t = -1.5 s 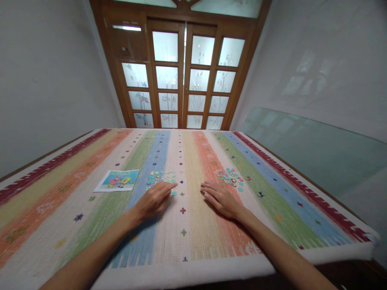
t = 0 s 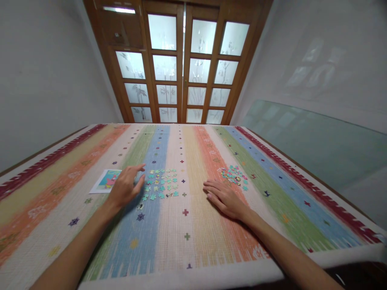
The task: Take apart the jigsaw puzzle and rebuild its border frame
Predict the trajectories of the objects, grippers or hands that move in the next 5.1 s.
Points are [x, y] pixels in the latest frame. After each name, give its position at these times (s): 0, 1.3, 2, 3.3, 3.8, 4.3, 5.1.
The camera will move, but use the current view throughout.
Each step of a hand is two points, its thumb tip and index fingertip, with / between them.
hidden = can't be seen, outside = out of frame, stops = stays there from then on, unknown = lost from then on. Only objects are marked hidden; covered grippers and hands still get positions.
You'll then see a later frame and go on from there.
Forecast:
white and teal puzzle piece: hidden hidden hidden hidden [165, 176] [190, 198] [198, 199]
left hand: [143, 176]/[146, 168] [151, 171]/[155, 171] [162, 176]/[161, 175] [162, 177]/[161, 177] [163, 176]/[163, 176] [189, 198]/[188, 195] [148, 166]/[154, 171]
right hand: [209, 196]/[202, 192] [207, 187]/[200, 186] [208, 186]/[204, 188] [208, 187]/[204, 188] [208, 188]/[204, 189] [197, 207]/[195, 197] [200, 201]/[200, 199]

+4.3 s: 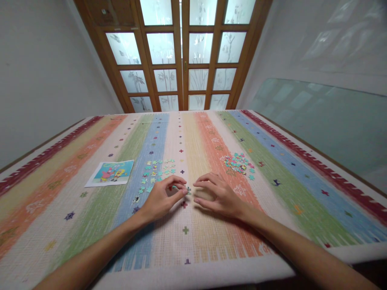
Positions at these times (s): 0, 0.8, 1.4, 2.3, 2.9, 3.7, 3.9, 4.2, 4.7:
white and teal puzzle piece: [188, 190] [198, 190] [198, 193] [197, 193] stops
white-edged dark patterned puzzle piece: [136, 200] [136, 200] [136, 200] [136, 200] [139, 198] [138, 200] [142, 201] [177, 193] [194, 200]
left hand: [187, 190]/[186, 187] [141, 157]/[149, 162] [134, 157]/[138, 156] [139, 185]/[133, 188] [138, 203]/[128, 202] [135, 202]/[132, 202] [136, 203]/[138, 206] [171, 195]/[176, 196] [189, 207]/[194, 202]
right hand: [197, 199]/[194, 189] [200, 193]/[200, 190] [201, 194]/[200, 193] [200, 195]/[199, 195] [200, 193]/[197, 191] [201, 194]/[196, 192] [201, 194]/[197, 193] [199, 197]/[195, 195] [197, 202]/[196, 202]

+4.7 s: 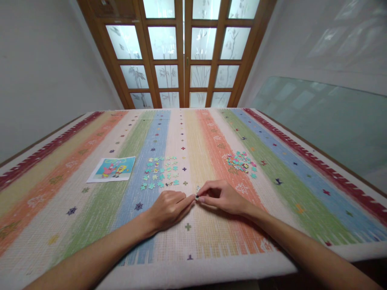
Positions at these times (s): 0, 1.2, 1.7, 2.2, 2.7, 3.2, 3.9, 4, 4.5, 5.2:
white-edged dark patterned puzzle piece: [196, 197] [201, 191] stops
teal and brown puzzle piece: [169, 184] [169, 184] [169, 184] [169, 184] [169, 184] [168, 184] [191, 201] [196, 202] [204, 194] [206, 189]
left hand: [191, 204]/[196, 199] [195, 209]/[201, 199] [197, 205]/[202, 199] [192, 197]/[198, 192] [156, 170]/[163, 170] [165, 186]/[167, 187] [189, 204]/[189, 208] [190, 206]/[196, 209] [193, 210]/[200, 199] [192, 211]/[201, 199]
right hand: [199, 199]/[198, 199] [204, 191]/[203, 193] [206, 190]/[205, 191] [205, 190]/[203, 192] [205, 190]/[203, 193] [205, 188]/[203, 193] [202, 201]/[198, 197] [200, 206]/[197, 199] [207, 197]/[205, 194] [210, 192]/[206, 190]

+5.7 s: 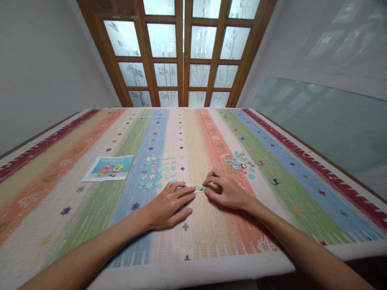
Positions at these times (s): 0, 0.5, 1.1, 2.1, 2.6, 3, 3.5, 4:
teal and brown puzzle piece: [204, 189] [203, 190] [203, 191] [202, 191] [203, 191] [199, 195] stops
yellow patterned puzzle piece: hidden hidden hidden [153, 169] [166, 172] [190, 197] stops
left hand: [190, 211]/[199, 199] [190, 211]/[199, 199] [190, 211]/[198, 201] [153, 170]/[153, 170] [164, 173]/[162, 175] [188, 197]/[188, 198] stops
right hand: [208, 190]/[204, 189] [207, 191]/[205, 191] [207, 192]/[204, 193] [207, 193]/[205, 195] [207, 193]/[205, 195] [203, 197]/[201, 198] stops

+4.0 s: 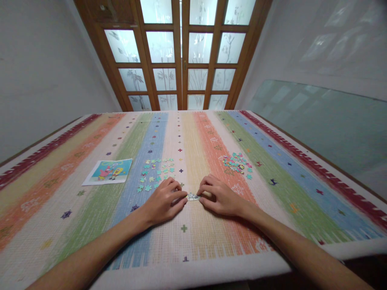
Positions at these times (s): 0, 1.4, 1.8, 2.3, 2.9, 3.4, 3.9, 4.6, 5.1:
pastel multicolored puzzle piece: hidden [154, 165] [166, 175] [183, 196] stops
left hand: [186, 199]/[189, 198] [154, 168]/[154, 168] [165, 173]/[164, 178] [183, 194]/[182, 200] [183, 197]/[180, 200] [183, 198]/[181, 199] stops
right hand: [202, 198]/[199, 198] [198, 202]/[190, 201] [199, 202]/[190, 201] [199, 201]/[191, 200] [199, 201]/[191, 200] [203, 201]/[196, 194] [204, 200]/[202, 198] stops

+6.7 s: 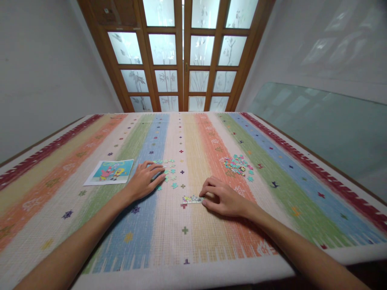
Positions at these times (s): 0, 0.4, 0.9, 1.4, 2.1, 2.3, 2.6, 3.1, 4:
teal puzzle piece: hidden hidden hidden hidden hidden hidden hidden [165, 162] [174, 177]
left hand: [164, 176]/[165, 173] [167, 173]/[168, 165] [168, 173]/[169, 166] [167, 174]/[169, 167] [165, 171]/[169, 167] [165, 170]/[169, 167] [166, 169]/[169, 168] [166, 165]/[167, 162] [173, 178]/[175, 176]

